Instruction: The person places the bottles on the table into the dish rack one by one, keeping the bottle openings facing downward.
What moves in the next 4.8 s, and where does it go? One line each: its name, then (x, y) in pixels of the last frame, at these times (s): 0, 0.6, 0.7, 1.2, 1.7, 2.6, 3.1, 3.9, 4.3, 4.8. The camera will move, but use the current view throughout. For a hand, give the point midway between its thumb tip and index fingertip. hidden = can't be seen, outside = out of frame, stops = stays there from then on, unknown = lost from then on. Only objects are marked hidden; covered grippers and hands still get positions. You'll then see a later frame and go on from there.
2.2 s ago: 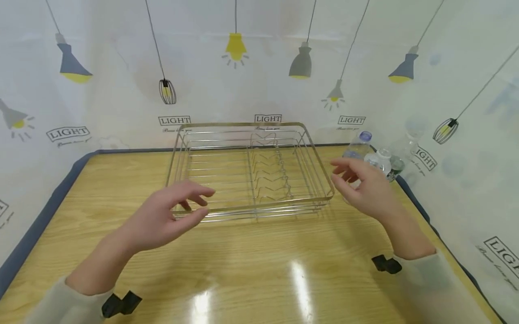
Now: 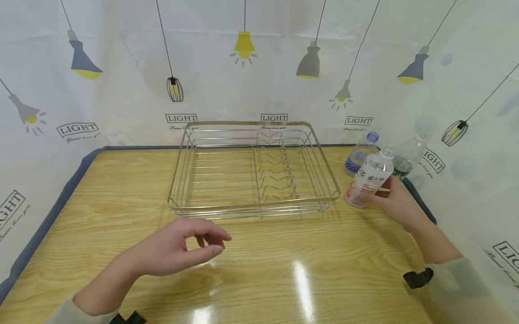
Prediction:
white and pink tea bottle: (370, 178) (367, 178) (369, 177) (381, 152) (353, 147) (269, 165) (260, 176) (253, 171) (256, 172) (257, 179)
left hand: (226, 243) (227, 244) (226, 243) (224, 231) (221, 203) (242, 168) (246, 170) (226, 169) (218, 166) (233, 181)
right hand: (362, 182) (355, 187) (357, 185) (367, 167) (345, 163) (283, 181) (275, 187) (282, 179) (287, 177) (288, 176)

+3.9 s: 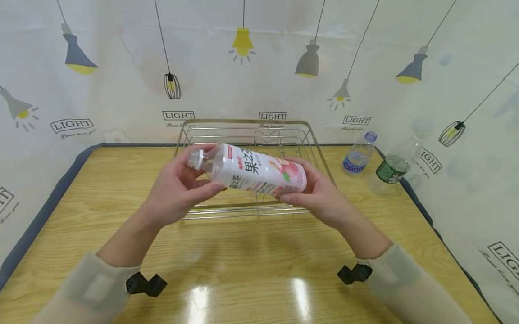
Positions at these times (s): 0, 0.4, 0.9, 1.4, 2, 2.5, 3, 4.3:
white and pink tea bottle: (251, 170) (253, 171) (254, 179) (259, 179) (262, 175) (262, 173) (260, 169) (252, 115)
left hand: (223, 167) (216, 165) (230, 180) (239, 192) (245, 197) (249, 196) (249, 192) (231, 209)
right hand: (280, 178) (285, 176) (286, 175) (288, 165) (277, 165) (272, 167) (266, 166) (258, 116)

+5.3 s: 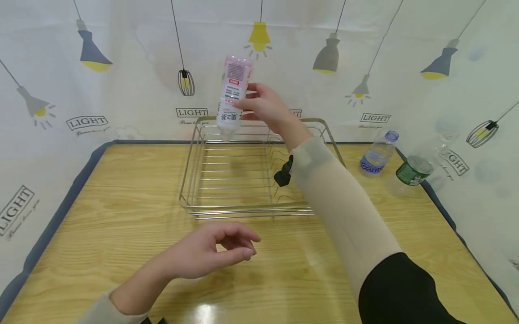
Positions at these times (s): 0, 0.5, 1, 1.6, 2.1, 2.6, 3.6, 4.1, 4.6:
white and pink tea bottle: (233, 97) (222, 108) (215, 117) (212, 119) (209, 119) (208, 120) (210, 125) stops
left hand: (256, 244) (251, 244) (246, 242) (244, 241) (243, 241) (241, 241) (243, 239) (250, 229) (248, 212)
right hand: (237, 99) (227, 110) (220, 117) (218, 119) (217, 120) (215, 121) (224, 122) (253, 127) (305, 171)

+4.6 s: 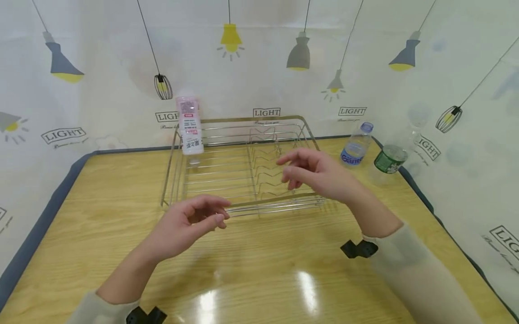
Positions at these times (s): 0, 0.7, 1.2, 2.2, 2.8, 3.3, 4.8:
clear bottle with green label: (395, 155) (395, 155) (394, 153) (398, 152) (357, 139) (270, 192) (243, 198)
left hand: (229, 210) (230, 217) (231, 219) (230, 217) (232, 212) (240, 200) (225, 191)
right hand: (282, 166) (397, 141) (397, 152) (388, 158) (354, 153) (284, 199) (278, 204)

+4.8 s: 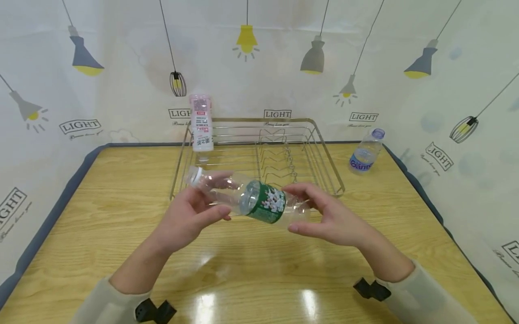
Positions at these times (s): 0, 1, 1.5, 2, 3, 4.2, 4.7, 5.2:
clear bottle with green label: (251, 197) (251, 190) (262, 189) (264, 198) (270, 203) (286, 187) (290, 186) (290, 161)
left hand: (235, 190) (232, 184) (217, 180) (229, 192) (239, 212) (238, 200) (193, 184) (186, 189)
right hand: (286, 205) (289, 198) (300, 187) (300, 188) (302, 180) (296, 170) (301, 169) (300, 147)

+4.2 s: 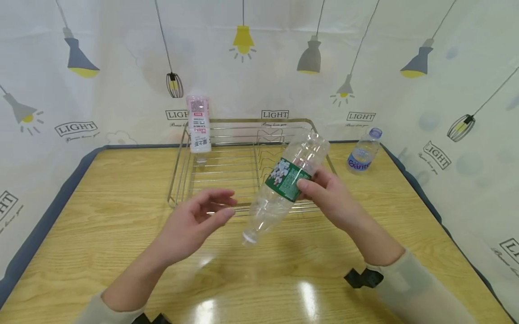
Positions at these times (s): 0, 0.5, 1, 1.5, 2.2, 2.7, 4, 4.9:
clear bottle with green label: (284, 187) (288, 186) (288, 161) (271, 111) (235, 104) (223, 116) (219, 123) (218, 124)
left hand: (236, 201) (190, 185) (183, 190) stops
right hand: (294, 171) (299, 169) (297, 147) (278, 104) (242, 96) (230, 108) (225, 117) (228, 117)

